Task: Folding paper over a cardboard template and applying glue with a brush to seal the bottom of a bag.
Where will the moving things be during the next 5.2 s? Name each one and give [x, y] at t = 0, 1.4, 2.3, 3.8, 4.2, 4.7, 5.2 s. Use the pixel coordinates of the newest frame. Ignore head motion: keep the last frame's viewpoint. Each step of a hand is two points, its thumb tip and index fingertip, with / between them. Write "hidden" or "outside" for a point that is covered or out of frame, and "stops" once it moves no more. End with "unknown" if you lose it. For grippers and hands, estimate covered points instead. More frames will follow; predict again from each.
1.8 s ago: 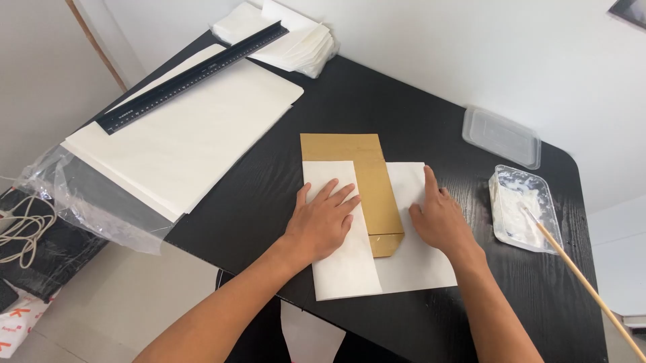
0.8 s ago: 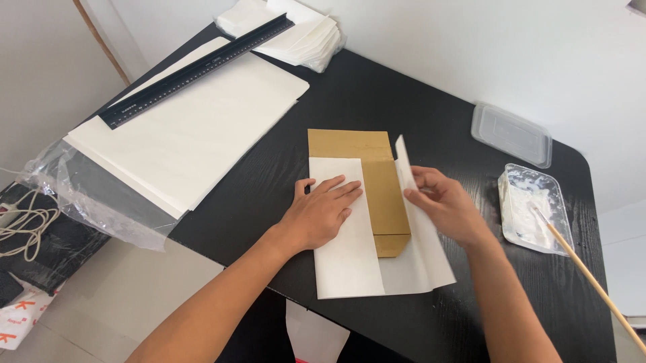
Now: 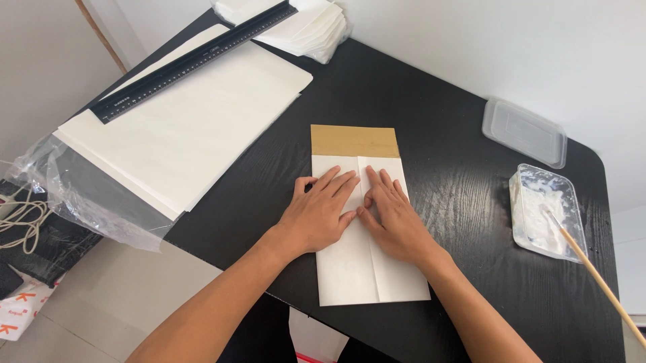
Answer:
white folded paper sheet: [368, 228] [376, 234] [385, 233] stops
brown cardboard template: [355, 151] [365, 186] stops
left hand: [355, 212]/[357, 182] [355, 212]/[359, 187] [356, 211]/[364, 190] [310, 209]/[323, 188] [302, 224]/[321, 202] [298, 277]/[320, 240] [301, 294]/[321, 257]
right hand: [355, 210]/[365, 211] [392, 210]/[399, 169] [361, 212]/[364, 184] stops

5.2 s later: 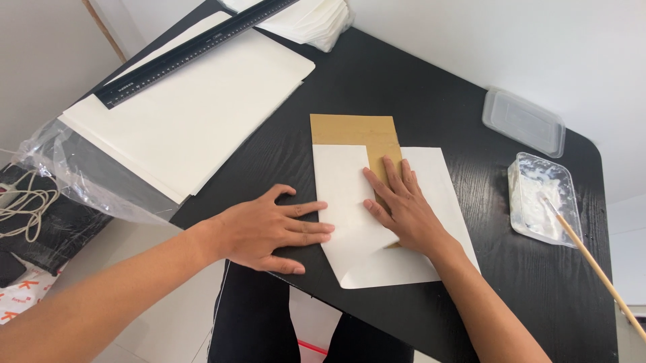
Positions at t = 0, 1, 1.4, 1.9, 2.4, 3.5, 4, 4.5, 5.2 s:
brown cardboard template: [367, 169] [368, 169] [366, 170] [367, 171] [368, 171] [356, 166] [354, 167] [355, 169] [360, 172]
left hand: [306, 274]/[325, 240] [309, 284]/[326, 250] [304, 307]/[331, 274] [307, 303]/[330, 272] [314, 176]/[323, 159] [333, 247]/[346, 224] [344, 233]/[357, 213] [346, 232]/[362, 212] [358, 234]/[369, 213]
right hand: [362, 201]/[365, 173] [364, 200]/[366, 173] [367, 203]/[365, 171] [368, 204]/[366, 171] [366, 202]/[366, 175] [367, 211]/[356, 177] [365, 210]/[358, 181] [368, 206]/[360, 175] [427, 187]/[441, 165]

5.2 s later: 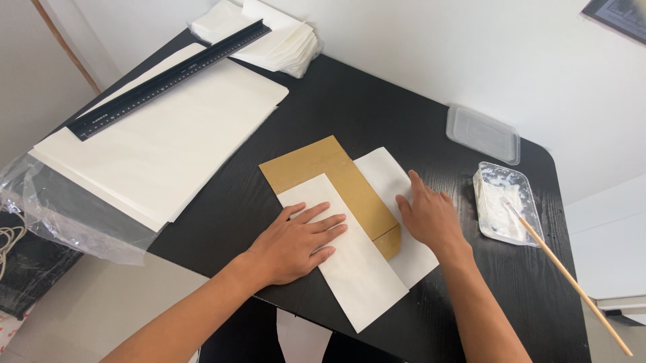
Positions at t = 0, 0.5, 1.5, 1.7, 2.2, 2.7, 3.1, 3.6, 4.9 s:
white folded paper sheet: [363, 238] [365, 240] [348, 234] [347, 235] [346, 235] [350, 236] [349, 236] [349, 237] [357, 235]
brown cardboard template: [334, 190] [334, 190] [305, 169] [304, 169] [303, 168] [304, 168] [303, 168] [303, 169] [327, 187]
right hand: [399, 200]/[411, 178] [414, 201]/[426, 184] [377, 233]/[376, 230] [375, 236]/[374, 237] [368, 238]/[374, 243] [359, 207]/[341, 187] [345, 199]/[322, 179] [355, 215]/[335, 195] [401, 201]/[404, 196]

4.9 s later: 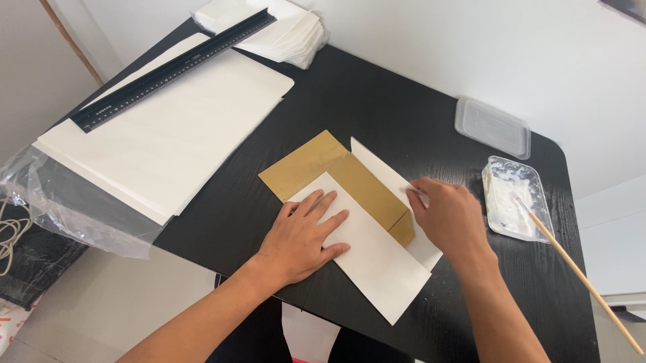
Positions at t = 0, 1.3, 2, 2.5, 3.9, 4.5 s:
brown cardboard template: [333, 182] [305, 168] [306, 166] [311, 164] [297, 171] [294, 172]
left hand: [348, 243]/[346, 214] [353, 254]/[345, 212] [346, 242]/[347, 220] [344, 233]/[353, 200] [347, 235]/[355, 214] [347, 237]/[352, 213]
right hand: [409, 196]/[412, 191] [377, 225]/[378, 223] [376, 225]/[378, 222] [374, 232]/[376, 222] [375, 234]/[370, 221] [373, 238]/[367, 221]

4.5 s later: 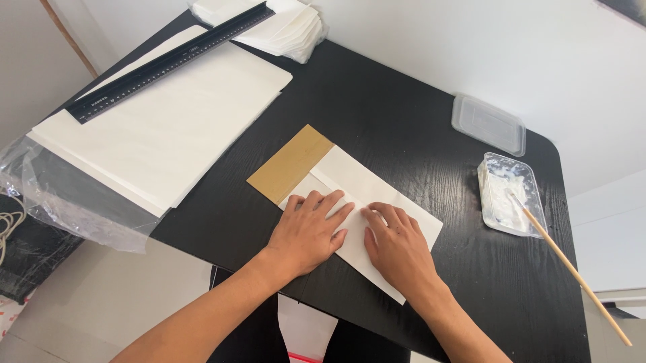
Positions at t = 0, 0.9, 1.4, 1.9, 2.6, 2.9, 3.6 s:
brown cardboard template: [293, 166] [278, 176] stops
left hand: [345, 231]/[349, 208] [344, 230]/[341, 202] [346, 232]/[340, 205] stops
right hand: [370, 232]/[364, 216] [338, 261]/[357, 212] [330, 256]/[360, 212] [362, 240]/[395, 206] [329, 190]/[357, 172] [356, 205]/[385, 187] [413, 215]/[426, 206]

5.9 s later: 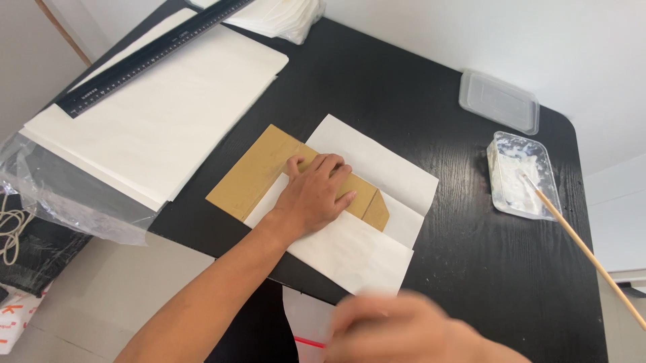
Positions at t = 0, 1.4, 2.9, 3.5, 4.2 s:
long wooden glue brush: [582, 247] [601, 169] [576, 136] [464, 121] [394, 113]
right hand: [367, 320]/[362, 309] [625, 164]/[617, 169] [635, 153]/[607, 157] [458, 118]/[456, 119] [393, 111]/[391, 112]

